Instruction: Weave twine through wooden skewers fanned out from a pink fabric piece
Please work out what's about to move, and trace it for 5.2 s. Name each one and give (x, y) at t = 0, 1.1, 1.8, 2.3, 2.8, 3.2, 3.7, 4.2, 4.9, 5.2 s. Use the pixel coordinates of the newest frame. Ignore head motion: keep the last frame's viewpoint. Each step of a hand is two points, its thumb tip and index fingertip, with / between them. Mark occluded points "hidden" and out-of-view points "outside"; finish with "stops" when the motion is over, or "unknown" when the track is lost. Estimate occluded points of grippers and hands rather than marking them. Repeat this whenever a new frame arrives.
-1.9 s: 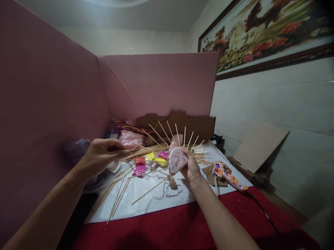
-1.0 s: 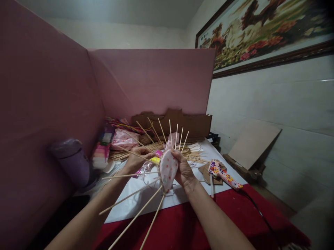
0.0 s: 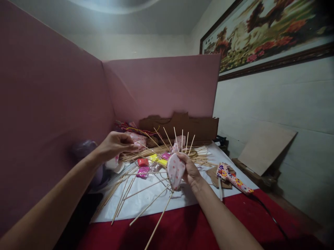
pink dotted fabric piece with fanned skewers: (175, 170) (176, 177) (174, 180) (177, 182) (176, 183) (172, 186) (177, 188) (177, 185) (176, 170) (179, 168)
right hand: (177, 153)/(179, 154) (176, 156)/(176, 157) (172, 160)/(172, 162) (175, 159)/(175, 162) (172, 163)/(172, 166) (168, 167)/(170, 169) (170, 169)/(173, 172) (174, 165)/(173, 170) (181, 152)/(180, 154) (183, 150)/(182, 152)

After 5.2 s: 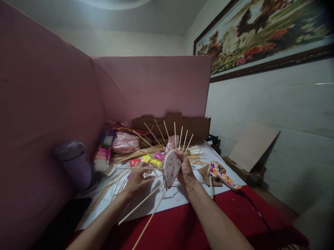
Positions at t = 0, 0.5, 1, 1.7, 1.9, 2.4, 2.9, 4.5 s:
pink dotted fabric piece with fanned skewers: (171, 168) (170, 167) (169, 167) (168, 170) (168, 171) (167, 174) (166, 176) (165, 187)
left hand: (156, 177)/(155, 172) (164, 183)/(164, 191) (162, 182)/(161, 189) (161, 185)/(160, 189) (161, 187)/(161, 191) (157, 179)/(157, 183) (157, 181)/(155, 185) (154, 181)/(153, 182)
right hand: (176, 150)/(175, 152) (175, 152)/(175, 153) (175, 152)/(174, 153) (171, 154)/(172, 155) (171, 154)/(171, 155) (169, 156)/(170, 157) (167, 157)/(168, 159) (161, 166)/(162, 169)

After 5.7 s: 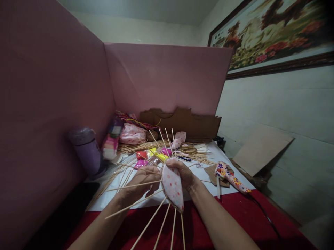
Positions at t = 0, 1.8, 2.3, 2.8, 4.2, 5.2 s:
pink dotted fabric piece with fanned skewers: (173, 185) (173, 188) (176, 189) (177, 190) (174, 190) (175, 173)
left hand: (161, 177)/(161, 179) (162, 173)/(156, 174) unknown
right hand: (167, 164)/(167, 167) (166, 169)/(164, 171) (169, 168)/(165, 174) (170, 168)/(165, 173) (167, 169)/(164, 172) (173, 155)/(171, 158)

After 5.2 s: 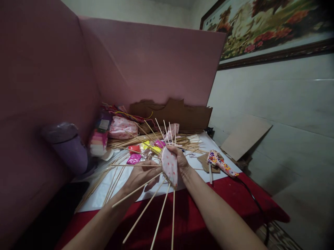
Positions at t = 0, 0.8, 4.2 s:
pink dotted fabric piece with fanned skewers: (170, 165) (170, 179) (177, 169)
left hand: (163, 167)/(159, 173) (157, 165)/(156, 156) (120, 110)/(116, 120)
right hand: (167, 147)/(165, 151) (163, 158)/(160, 162) (172, 148)/(171, 152)

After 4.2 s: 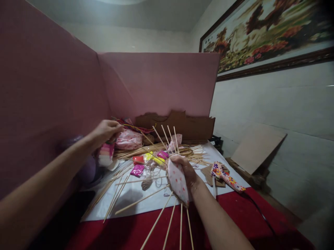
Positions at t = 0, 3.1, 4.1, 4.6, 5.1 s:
pink dotted fabric piece with fanned skewers: (177, 181) (179, 188) (174, 197) stops
ball of twine: (147, 183) (145, 184) (145, 184) (141, 184) (98, 194)
magenta clay packet: (137, 170) (137, 170) (137, 170) (137, 170) (122, 183)
left hand: (126, 124)/(123, 133) (125, 221)/(136, 214) (150, 171)/(149, 174) (136, 154)/(133, 156) (139, 143)/(137, 143)
right hand: (172, 160)/(171, 163) (171, 164)/(165, 173) (165, 181)/(158, 186) (165, 180)/(163, 185) (163, 183)/(165, 184)

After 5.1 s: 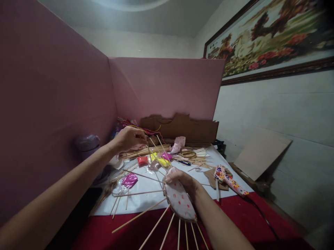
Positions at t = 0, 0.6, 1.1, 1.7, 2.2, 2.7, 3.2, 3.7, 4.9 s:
pink dotted fabric piece with fanned skewers: (180, 197) (181, 198) (179, 198) (175, 198) (174, 193) (172, 194) (171, 197) (171, 197) (166, 200)
left hand: (147, 143)/(144, 143) (148, 139)/(141, 143) (158, 165)/(156, 166) (166, 178)/(163, 179) unknown
right hand: (168, 182)/(170, 184) (170, 184)/(169, 186) (169, 186)/(166, 188) (164, 181)/(165, 182) (162, 173)/(165, 175) (162, 170)/(164, 173) (160, 174)/(161, 176) (160, 174)/(163, 177) (161, 181)/(159, 182)

